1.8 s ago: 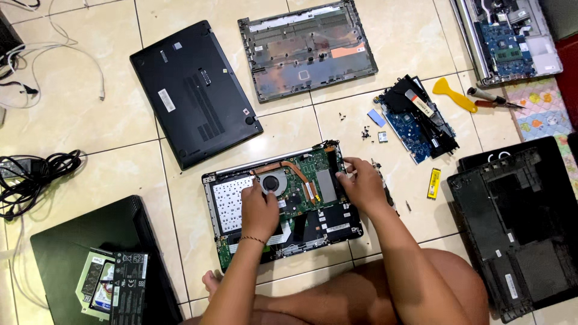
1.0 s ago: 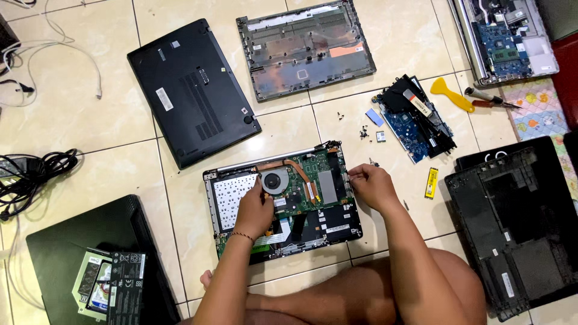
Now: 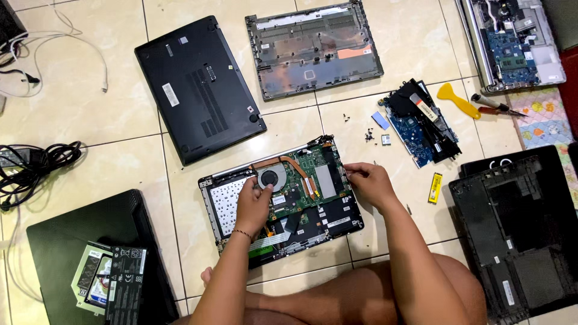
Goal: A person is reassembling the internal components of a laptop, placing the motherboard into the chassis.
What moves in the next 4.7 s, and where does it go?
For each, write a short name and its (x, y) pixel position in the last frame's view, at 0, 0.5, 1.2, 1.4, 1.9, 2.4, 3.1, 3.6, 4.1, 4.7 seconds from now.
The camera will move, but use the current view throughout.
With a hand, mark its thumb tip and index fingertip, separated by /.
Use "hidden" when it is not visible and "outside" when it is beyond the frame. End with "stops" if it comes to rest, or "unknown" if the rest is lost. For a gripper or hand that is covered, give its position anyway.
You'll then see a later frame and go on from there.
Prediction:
left hand: (269, 187)/(268, 181) (272, 188)/(268, 181) (269, 190)/(263, 183) (270, 189)/(255, 183) (269, 197)/(257, 176) (270, 194)/(257, 184) (273, 194)/(263, 179) (275, 199)/(261, 177) (309, 220)/(307, 188) (308, 220)/(312, 189)
right hand: (349, 177)/(344, 167) (348, 176)/(345, 166) (348, 180)/(347, 170) (347, 181)/(346, 170) (345, 180)/(346, 172) (343, 179)/(346, 172) (337, 177)/(345, 162) (331, 181)/(333, 161) (326, 180)/(329, 163) (330, 185)/(336, 172)

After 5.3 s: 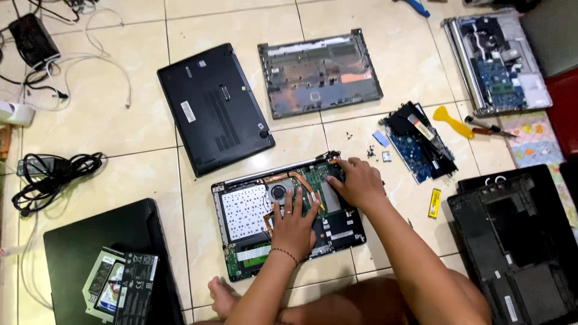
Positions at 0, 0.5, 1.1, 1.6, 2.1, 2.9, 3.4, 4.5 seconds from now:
left hand: (313, 230)/(317, 200) (313, 232)/(318, 201) (315, 233)/(317, 199) (297, 215)/(296, 193) (307, 224)/(303, 199) (291, 216)/(297, 194) (278, 218)/(278, 218) (277, 216)/(272, 211)
right hand: (328, 175)/(339, 159) (323, 178)/(338, 161) (325, 183)/(334, 164) (332, 220)/(330, 203) (338, 159)/(334, 143) (377, 218)/(372, 203) (412, 222)/(417, 219) (434, 284)/(437, 283)

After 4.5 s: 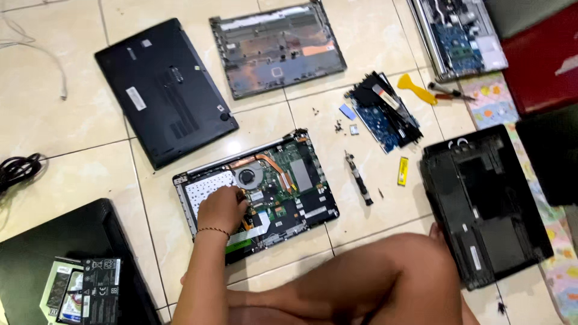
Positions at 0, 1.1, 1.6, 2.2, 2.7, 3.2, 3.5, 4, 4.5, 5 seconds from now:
black tweezers: hidden (407, 174) (278, 213) (277, 211) (280, 210) (282, 216) (283, 218) (277, 224) (305, 208) (288, 257)
left hand: (246, 205)/(242, 200) (251, 216)/(247, 211) (251, 213)/(252, 203) (246, 214)/(249, 204) (244, 222)/(243, 224) (246, 221)/(249, 227) (254, 218)/(255, 232) (264, 230)/(265, 233) (221, 217)/(223, 217) (239, 216)/(237, 210)
right hand: (407, 250)/(409, 250) (429, 181)/(430, 165) (285, 218)/(281, 214) (286, 215)/(287, 211) (286, 209)/(285, 207) (289, 216)/(289, 213) (292, 219)/(291, 214) (284, 223)/(282, 222) (307, 210)/(305, 204) (295, 262)/(294, 259)

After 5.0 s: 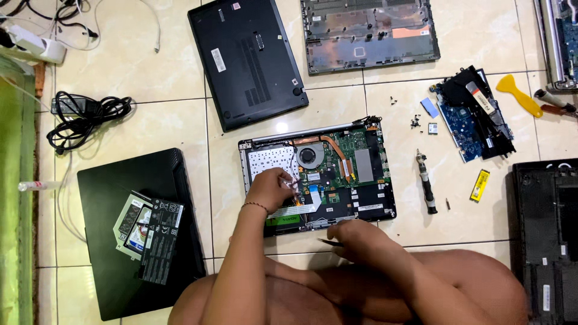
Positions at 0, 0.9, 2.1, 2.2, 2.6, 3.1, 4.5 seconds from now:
black tweezers: (334, 243) (346, 248) stops
left hand: (293, 191)/(291, 185) (287, 192)/(289, 191) (298, 191)/(294, 188) (304, 191)/(298, 183) (304, 207)/(303, 199) (331, 205)/(323, 178) (308, 175)/(297, 153)
right hand: (339, 249)/(338, 246) (333, 225)/(332, 222) (350, 198)/(346, 190) (363, 183)/(361, 172) (344, 186)/(342, 181) (342, 173)/(345, 164) (320, 161)/(317, 136)

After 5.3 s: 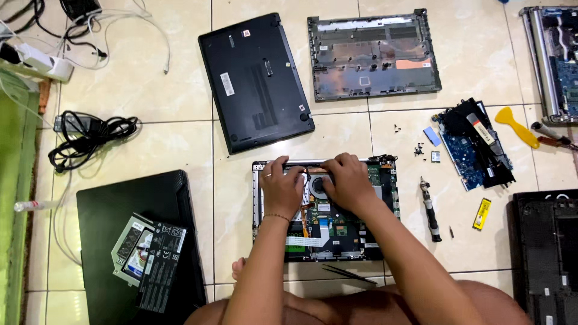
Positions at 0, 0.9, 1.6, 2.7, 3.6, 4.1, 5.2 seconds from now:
left hand: (301, 177)/(300, 171) (301, 175)/(301, 172) (300, 181)/(297, 179) (304, 189)/(301, 185) (307, 180)/(300, 177) (300, 179)/(295, 175) (310, 192)/(305, 190)
right hand: (325, 180)/(325, 167) (325, 180)/(325, 168) (326, 180)/(327, 168) (327, 180)/(326, 167) (324, 177)/(326, 168) (323, 179)/(328, 167) (387, 172)/(389, 171)

